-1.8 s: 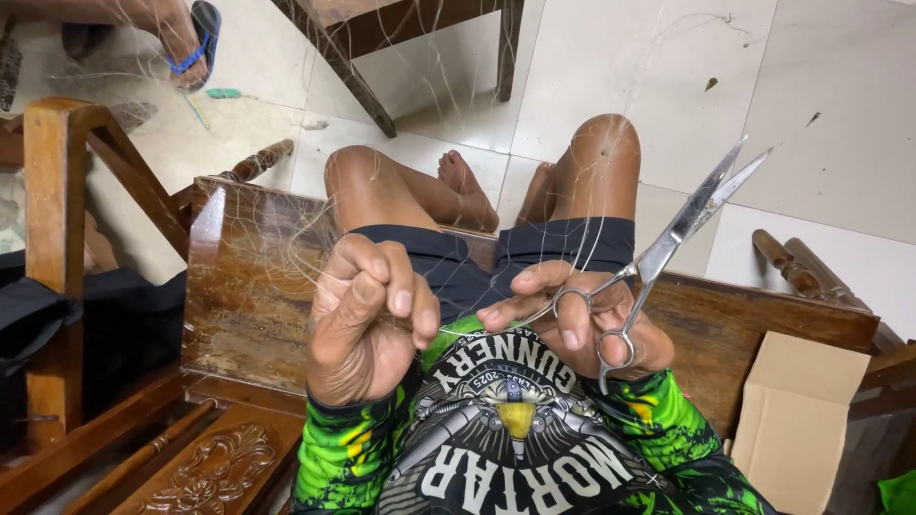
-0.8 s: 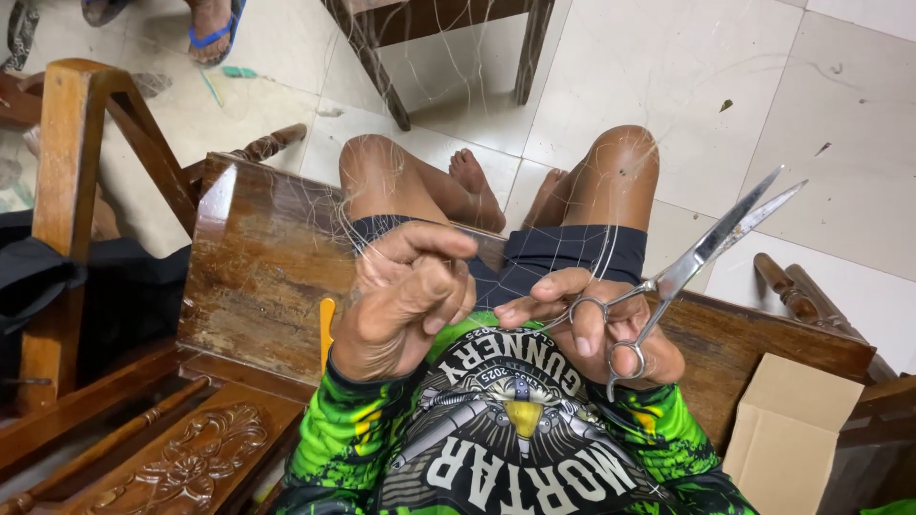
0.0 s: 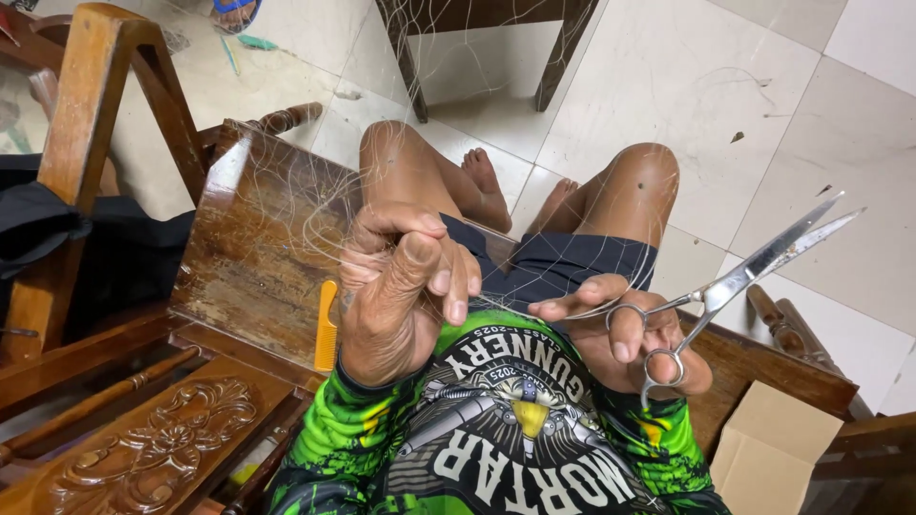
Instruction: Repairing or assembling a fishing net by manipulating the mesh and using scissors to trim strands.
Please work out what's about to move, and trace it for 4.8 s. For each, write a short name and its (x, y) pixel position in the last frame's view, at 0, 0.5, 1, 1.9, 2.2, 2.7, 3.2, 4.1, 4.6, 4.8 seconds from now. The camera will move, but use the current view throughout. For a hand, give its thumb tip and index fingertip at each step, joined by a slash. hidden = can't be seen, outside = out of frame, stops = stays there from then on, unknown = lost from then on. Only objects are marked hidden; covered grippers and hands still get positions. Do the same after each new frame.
silver scissors: (726, 289) (729, 294) (732, 296) (806, 298) (871, 281) outside (907, 275) (889, 278) (866, 271) (852, 262)
clear nylon fishing net: (494, 275) (493, 282) (489, 288) (550, 289) (602, 269) (638, 263) (620, 273) (603, 280) (607, 282) (619, 276)
left hand: (425, 235)/(435, 231) (431, 234)/(440, 227) (430, 243)/(445, 233) (490, 289)/(500, 243) (558, 306)/(545, 252) (582, 263)/(570, 239) (561, 251)/(567, 215) (571, 240)/(577, 216) (601, 237)/(604, 230) (606, 242)/(613, 241)
right hand: (672, 381)/(626, 362) (672, 390)/(625, 366) (670, 388)/(626, 364) (715, 365)/(678, 361) (772, 353)/(736, 349) (812, 345)/(839, 321) (825, 368)/(764, 340) (792, 367)/(741, 343) (781, 358)/(733, 336) (756, 332)/(746, 321)

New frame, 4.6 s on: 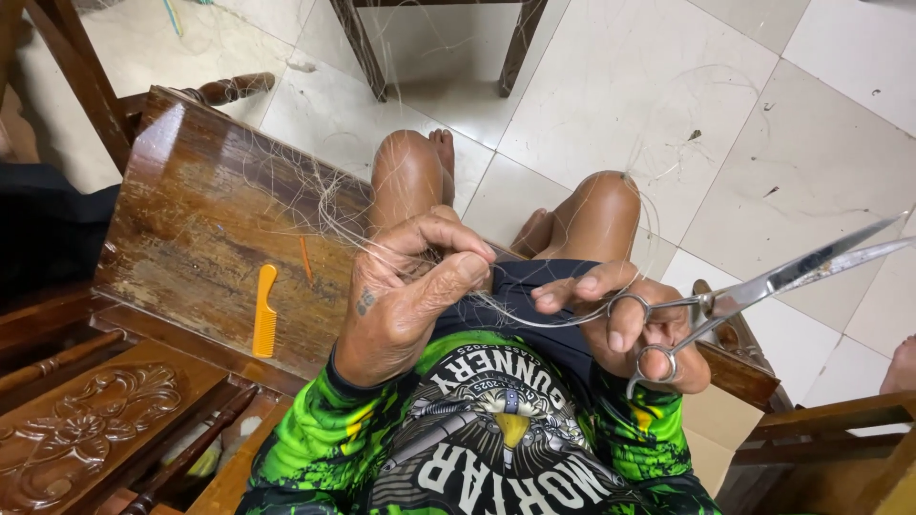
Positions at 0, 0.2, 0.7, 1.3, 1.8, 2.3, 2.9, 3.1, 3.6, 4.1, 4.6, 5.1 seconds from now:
silver scissors: (736, 298) (719, 290) (636, 301) (542, 347) (517, 316) (527, 308) (534, 301) (540, 298) (687, 279) (733, 275) (731, 290) (724, 286)
clear nylon fishing net: (498, 298) (502, 294) (423, 268) (374, 269) (369, 264) (371, 261) (375, 256) (374, 256) (402, 269) (496, 305) (495, 309) (496, 315)
left hand: (483, 255)/(490, 248) (477, 264)/(486, 262) (504, 294)/(511, 290) (494, 326)/(499, 321) (472, 312)/(474, 308) (487, 316)/(484, 312) (495, 310)/(485, 306) (498, 308)/(497, 304) (490, 294)/(504, 281) (460, 290)/(491, 253) (435, 277)/(452, 245) (433, 289)/(439, 282)
right hand: (656, 377)/(620, 353) (637, 351)/(622, 342) (576, 340)/(574, 326) (566, 357)/(577, 319) (559, 340)/(571, 312) (573, 329)/(613, 317) (597, 314)/(626, 316) (603, 319)/(620, 319) (603, 357)/(579, 344) (656, 353)/(617, 348) (656, 361)/(661, 344) (644, 359)/(648, 348)

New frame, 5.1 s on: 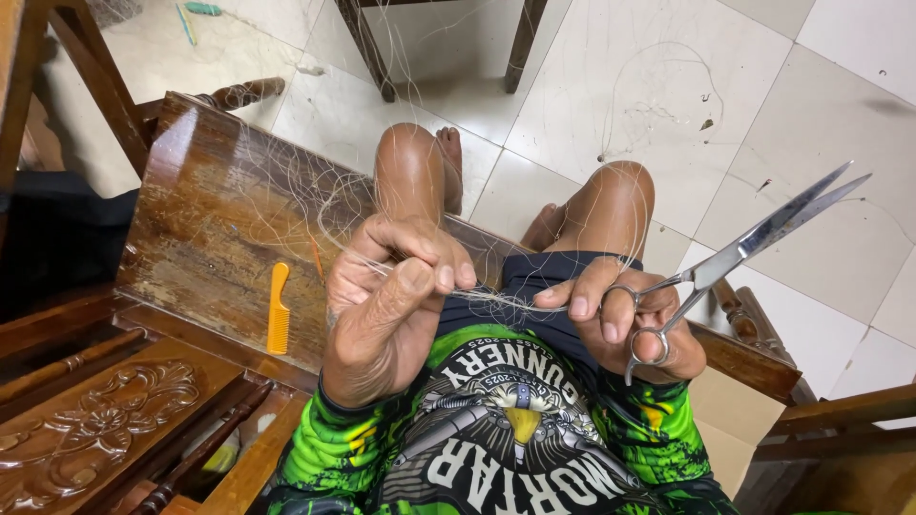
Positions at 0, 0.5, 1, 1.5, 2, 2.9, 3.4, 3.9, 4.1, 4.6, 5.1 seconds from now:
silver scissors: (723, 263) (716, 270) (708, 259) (707, 266) (706, 269) (718, 279) (705, 277) (698, 286) (698, 283) (699, 286) (716, 281)
clear nylon fishing net: (491, 296) (488, 302) (470, 296) (470, 300) (477, 298) (481, 313) (471, 314) (479, 311) (483, 309) stops
left hand: (425, 268)/(431, 261) (456, 282)/(460, 222) (403, 294)/(410, 293) (395, 290)/(401, 290) (406, 283)/(404, 275) (417, 290)/(425, 287) (401, 297)/(404, 300) (391, 295)/(393, 300) (388, 302)/(388, 302) (414, 294)/(417, 261) (375, 284)/(440, 232)
right hand: (644, 340)/(646, 328) (644, 342)/(644, 340) (642, 335)/(632, 332) (644, 343)/(638, 322) (632, 344)/(634, 329) (644, 349)/(647, 350) (634, 348)/(635, 353) (629, 354)/(637, 346) (626, 359)/(636, 349) (627, 360)/(627, 354) (639, 353)/(647, 342)

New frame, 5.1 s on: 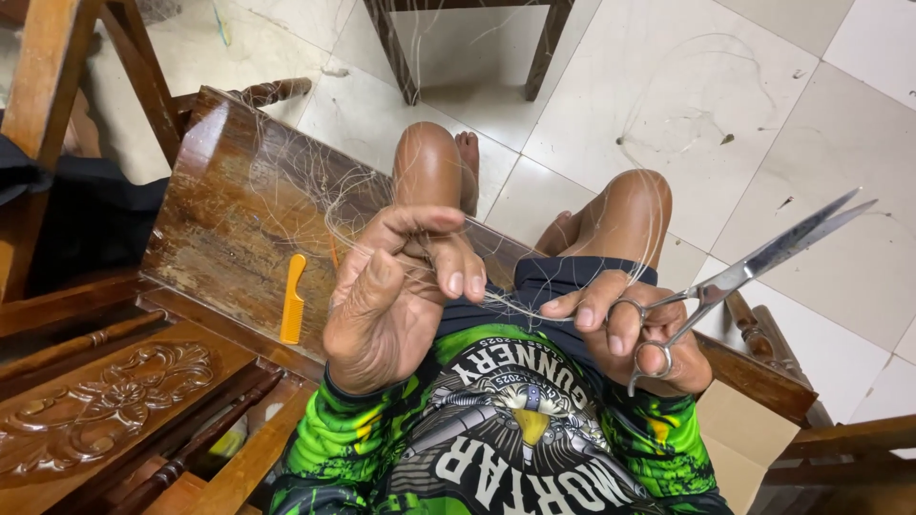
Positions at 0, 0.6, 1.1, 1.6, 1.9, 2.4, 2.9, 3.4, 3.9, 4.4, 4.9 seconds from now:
silver scissors: (727, 282) (738, 280) (750, 276) (759, 275) (764, 268) (780, 268) (767, 260) (759, 273) (750, 271) (810, 373) (861, 443)
clear nylon fishing net: (501, 298) (503, 304) (493, 289) (500, 294) (503, 291) (511, 291) (516, 297) (507, 299) (519, 297) (541, 309) (575, 336)
left hand: (392, 263)/(456, 220) (396, 260)/(446, 191) (408, 271)/(404, 263) (438, 267)/(443, 240) (421, 259)/(422, 253) (441, 247)/(451, 242) (429, 259)/(442, 253) (457, 257)/(473, 239) (499, 281)/(500, 273) (472, 268)/(488, 257) (508, 311)/(552, 257)
right hand: (647, 352)/(655, 339) (659, 349)/(650, 352) (675, 346)/(645, 347) (691, 353)/(658, 342) (697, 347)/(666, 336) (710, 342)/(676, 336) (714, 336)/(675, 331) (694, 348)/(661, 339) (685, 335)/(660, 332) (716, 432)/(685, 415) (742, 483)/(706, 460)

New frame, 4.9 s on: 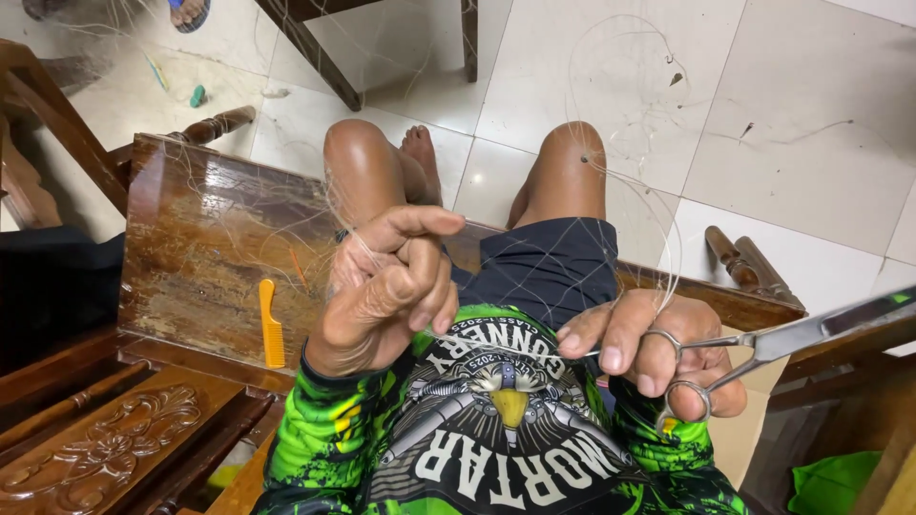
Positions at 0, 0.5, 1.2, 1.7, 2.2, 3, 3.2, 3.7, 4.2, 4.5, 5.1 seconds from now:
silver scissors: (786, 339) (769, 328) (723, 289) (616, 274) (437, 343) (412, 338) (398, 332) (395, 338) (410, 327) (401, 327) (413, 338)
clear nylon fishing net: (494, 293) (494, 294) (485, 287) (420, 285) (389, 287) (363, 288) (363, 289) (373, 288) stops
left hand: (409, 280)/(456, 220) (436, 260)/(445, 257) (437, 305)/(431, 295) (389, 307)/(385, 300) (353, 309)/(350, 308) (298, 324)/(304, 326) (298, 330)/(303, 331) (339, 327)/(340, 329) (343, 324)/(352, 330) (334, 315)/(348, 325) (332, 318)/(349, 327)
right hand: (684, 403)/(650, 389) (664, 391)/(637, 387) (636, 351)/(608, 344) (556, 330)/(551, 328) (464, 370)/(464, 350) (451, 357)/(453, 338) (439, 358)/(439, 336) (438, 362)/(426, 342) (443, 366)/(449, 342) (433, 366)/(438, 340) (443, 359)/(448, 347)

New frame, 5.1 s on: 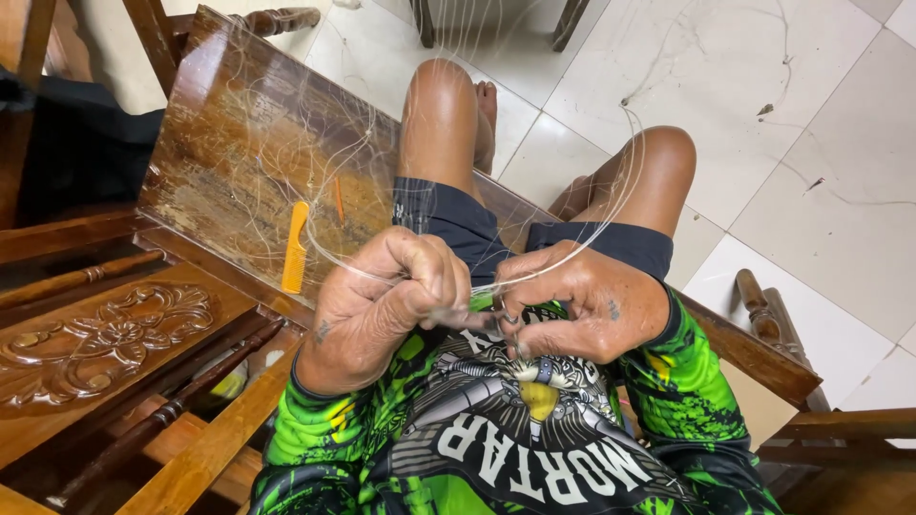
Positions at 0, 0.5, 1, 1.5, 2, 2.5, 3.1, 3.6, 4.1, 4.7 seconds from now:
silver scissors: (479, 320) (702, 273) (852, 370) (848, 374) (812, 376) (799, 373) (815, 364) (809, 324) (818, 322) (818, 320)
clear nylon fishing net: (477, 269) (499, 277) (530, 281) (563, 275) (585, 275) (572, 275) (564, 279) stops
left hand: (426, 287)/(435, 299) (427, 258)/(432, 268) (428, 236)/(448, 227) (454, 241)/(480, 231) (538, 270)/(564, 228) (523, 262)/(526, 267) (502, 250)/(504, 252) (498, 256)/(503, 258) (478, 241)/(483, 241) (470, 256)/(492, 226)
right hand: (508, 350)/(514, 339) (619, 353)/(594, 331) (716, 425)/(672, 399) (725, 421)/(685, 399) (769, 425)/(660, 400) (705, 425)/(661, 401) (711, 420)/(669, 393) (716, 391)/(723, 354) (716, 381)/(719, 351) (719, 383)/(729, 345)

